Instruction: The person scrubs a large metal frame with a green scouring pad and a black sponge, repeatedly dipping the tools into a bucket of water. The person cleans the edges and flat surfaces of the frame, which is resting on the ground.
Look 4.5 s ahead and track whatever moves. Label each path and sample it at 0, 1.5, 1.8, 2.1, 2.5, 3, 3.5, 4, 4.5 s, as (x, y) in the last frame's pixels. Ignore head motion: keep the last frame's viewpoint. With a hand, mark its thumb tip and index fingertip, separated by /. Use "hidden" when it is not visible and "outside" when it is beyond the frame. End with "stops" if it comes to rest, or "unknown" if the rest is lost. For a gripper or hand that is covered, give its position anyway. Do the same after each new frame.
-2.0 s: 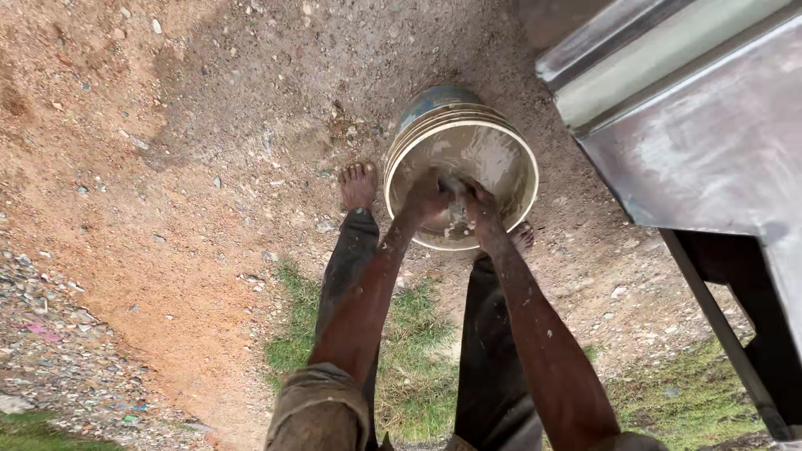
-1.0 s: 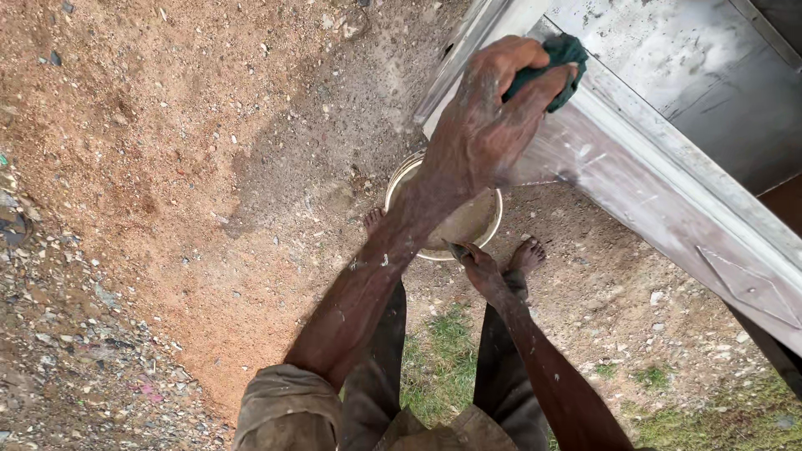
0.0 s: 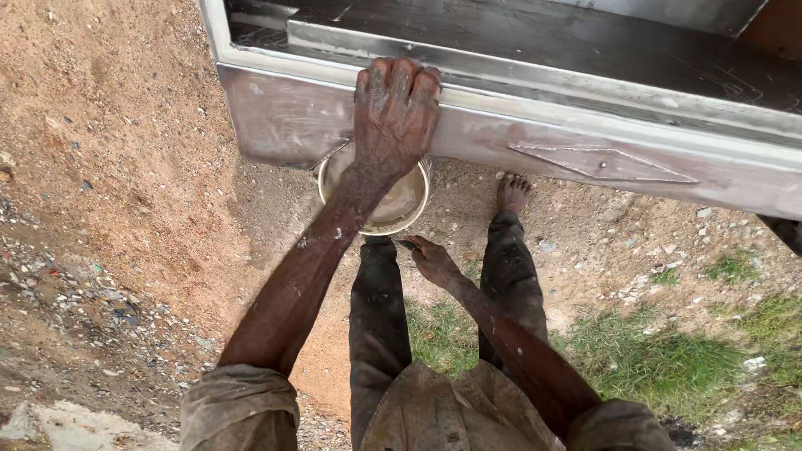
green scouring pad: hidden hidden hidden hidden (656, 157) (526, 135) (376, 111) (203, 82) hidden
flat black sponge: (409, 246) (448, 245) (454, 235) (465, 259) (444, 235) (461, 238) (438, 256) (430, 255) (422, 260)
left hand: (437, 100)/(435, 80) (773, 261)/(801, 245) (675, 320)/(700, 312) (647, 213)/(675, 195) (711, 172)/(730, 166) (661, 213)/(685, 199) (453, 130)/(467, 104) (196, 88)/(184, 74) (156, 133)/(118, 83)
right hand: (414, 254)/(408, 240) (453, 249)/(454, 235) (461, 243)/(467, 232) (472, 238)/(474, 226) (461, 250)/(465, 239) (463, 252)/(466, 244) (437, 260)/(441, 256) (427, 261)/(431, 250) (421, 262)/(431, 255)

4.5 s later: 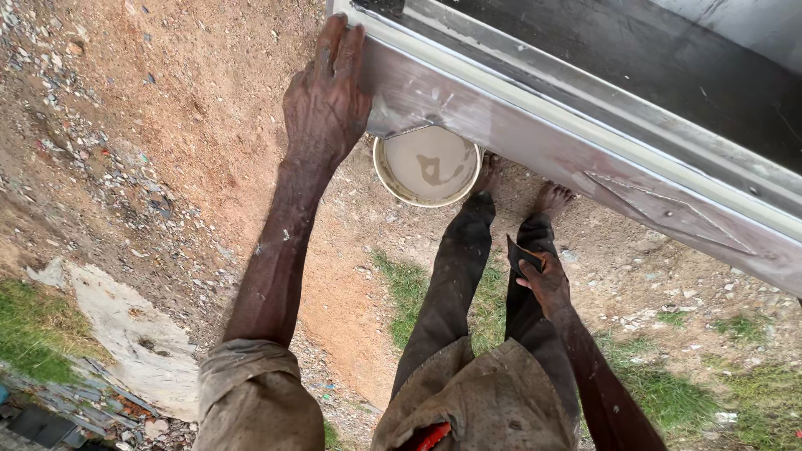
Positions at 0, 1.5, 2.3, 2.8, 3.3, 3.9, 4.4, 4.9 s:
green scouring pad: hidden hidden hidden (329, 83) (420, 148) (526, 223) (402, 227) (445, 256)
flat black sponge: (523, 258) (575, 274) (519, 256) (525, 257) (524, 257) (537, 266) (541, 255) (462, 225)
left hand: (353, 87)/(345, 31) (767, 275)/outside (416, 102)/(452, 46) (297, 60)/outside (568, 142)/(563, 85) (533, 211)/(542, 188) (398, 206)/(400, 203) (451, 234)/(455, 244)
right hand: (524, 261)/(530, 255) (599, 283)/(588, 272) (520, 260)/(524, 254) (524, 263)/(529, 260) (524, 259)/(528, 255) (534, 267)/(536, 265) (539, 257)/(544, 253) (472, 201)/(479, 203)

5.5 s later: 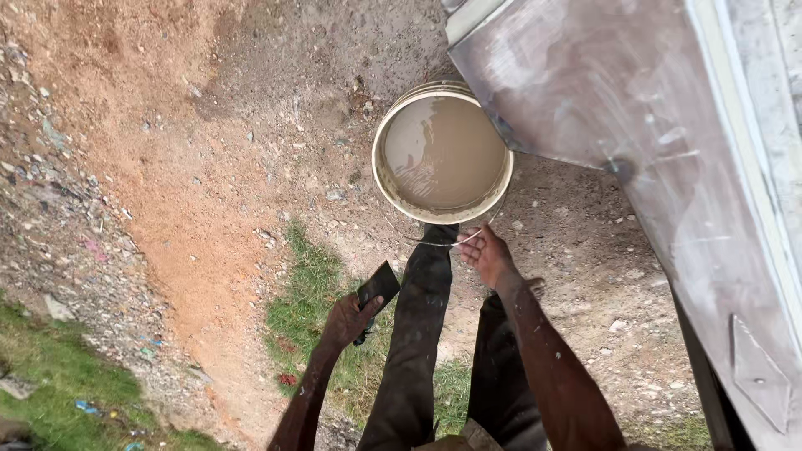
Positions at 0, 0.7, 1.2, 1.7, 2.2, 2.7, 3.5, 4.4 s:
green scouring pad: (362, 332) (360, 345) (431, 371) (511, 426) outside outside (588, 406) (573, 342)
flat black sponge: (378, 287) (385, 297) (481, 320) (543, 390) (570, 421) (594, 450) (596, 384) (597, 400)
plastic bucket with wire handle: (442, 153) (534, 216) (609, 327) (599, 388) (599, 365) (621, 374) (638, 372) (638, 372)
left hand: (383, 299)/(375, 310) (384, 313)/(370, 317) (477, 344)/(443, 343) (548, 413)/(516, 390) (576, 447)/(547, 418) outside/(571, 446) (603, 413)/(588, 389) (572, 349)/(573, 342)
right hand: (497, 214)/(477, 224) (520, 210)/(506, 229) (561, 312)/(551, 311) (577, 363)/(567, 364) (574, 353)/(559, 350) (587, 358)/(576, 349) (597, 390)/(596, 377) (600, 415)/(594, 403)

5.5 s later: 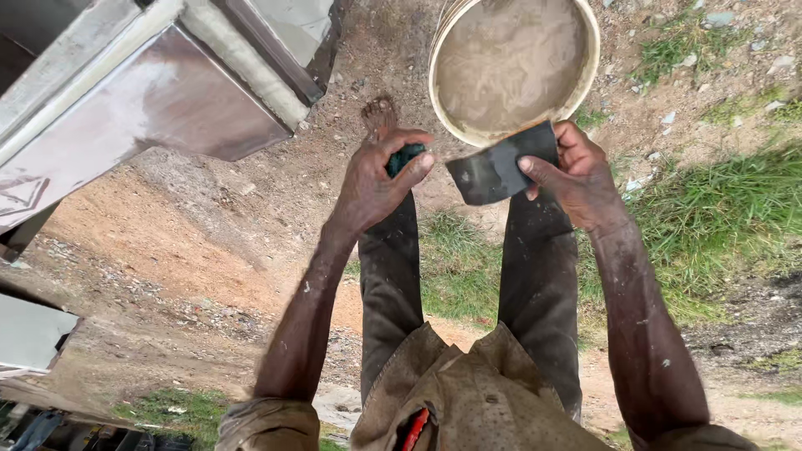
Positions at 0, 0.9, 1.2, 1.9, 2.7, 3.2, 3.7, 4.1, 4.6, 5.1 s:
green scouring pad: (406, 159) (324, 211) (286, 169) (230, 116) (235, 108) (281, 74) (267, 103) (253, 84) (254, 98) (249, 83)
flat black sponge: (504, 165) (390, 86) (340, 117) (305, 109) (327, 127) (383, 129) (296, 75) (290, 64) (338, 143) (282, 71)
left hand: (439, 169)/(436, 151) (368, 185)/(350, 167) (311, 124)/(283, 110) (260, 102)/(232, 85) (254, 90)/(219, 76) (302, 88)/(247, 61) (276, 94)/(238, 75) (272, 83)/(237, 63) (263, 79)/(230, 55) (264, 80)/(229, 59)
right hand: (531, 164)/(535, 143) (383, 120)/(391, 61) (335, 147)/(337, 82) (286, 130)/(282, 50) (307, 145)/(304, 76) (394, 170)/(389, 117) (317, 143)/(317, 70) (309, 132)/(302, 56) (307, 162)/(301, 85) (305, 142)/(301, 59)

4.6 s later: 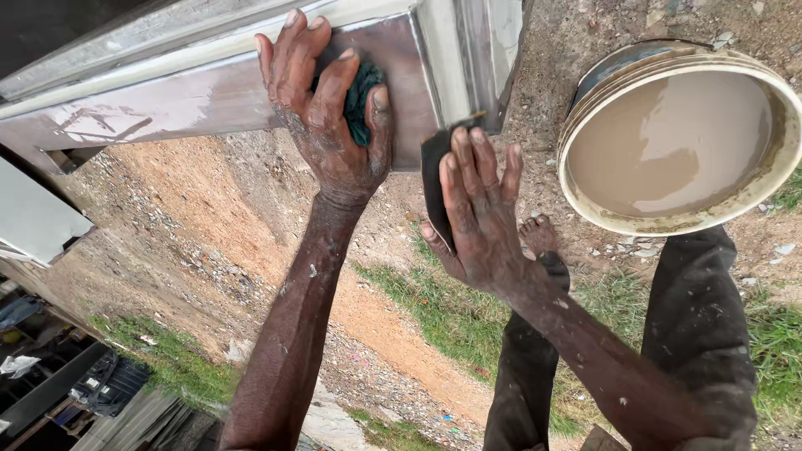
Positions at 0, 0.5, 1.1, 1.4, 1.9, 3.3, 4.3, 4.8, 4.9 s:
green scouring pad: (362, 100) (356, 78) (358, 98) (355, 93) (344, 79) (349, 95) (308, 99) (297, 89) (317, 90)
flat black sponge: (444, 175) (397, 72) (387, 72) (414, 104) (402, 75) (426, 122) outside (388, 4) (436, 17)
left hand: (378, 79)/(351, 43) (374, 77)/(343, 44) (370, 86)/(347, 53) (372, 80)/(346, 44) (367, 74)/(335, 41) (369, 75)/(340, 39) (339, 78)/(287, 65) (332, 89)/(281, 66) (332, 87)/(285, 59)
right hand: (398, 186)/(424, 100) (397, 157)/(424, 64) (392, 158)/(424, 75) (388, 162)/(420, 70) (395, 167)/(427, 76) (404, 171)/(431, 83) (444, 40)/outside (433, 50)/outside (417, 54)/outside

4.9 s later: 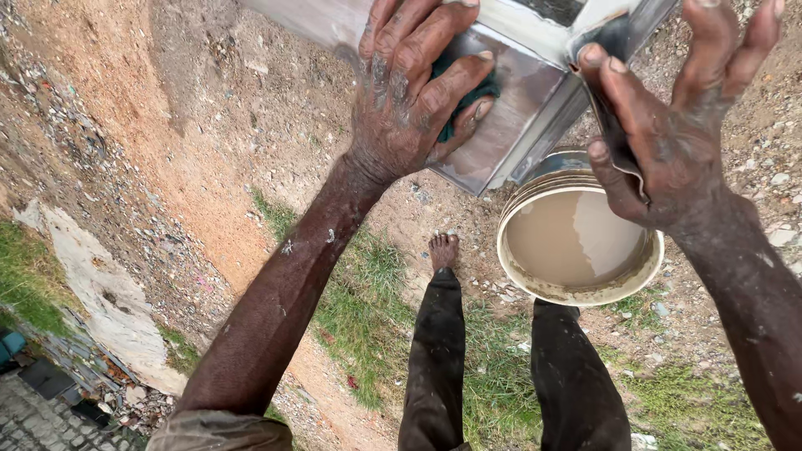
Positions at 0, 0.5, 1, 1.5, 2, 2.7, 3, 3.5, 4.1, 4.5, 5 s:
green scouring pad: (466, 85) (460, 81) (485, 94) (487, 97) (488, 81) (479, 90) (475, 71) (471, 92) (449, 73) (465, 91) (592, 248)
flat black sponge: (609, 106) (635, 141) (545, 108) (520, 194) (543, 132) (537, 177) (540, 127) (517, 164) (508, 119) (583, 266) (602, 253)
left hand: (469, 87)/(477, 48) (464, 97)/(477, 58) (499, 106)/(498, 72) (501, 98)/(509, 57) (500, 96)/(500, 57) (485, 95)/(487, 56) (488, 90)/(489, 50) (489, 97)/(485, 62) (473, 70)/(461, 22) (491, 73)/(478, 40) (587, 252)/(587, 231)
right hand: (566, 117)/(581, 36) (569, 183)/(617, 129) (483, 183)/(563, 124) (477, 191)/(557, 140) (487, 180)/(560, 134) (500, 164)/(572, 114) (492, 158)/(561, 112) (484, 157)/(554, 114) (475, 141)/(528, 106) (585, 269)/(588, 254) (594, 262)/(594, 252)

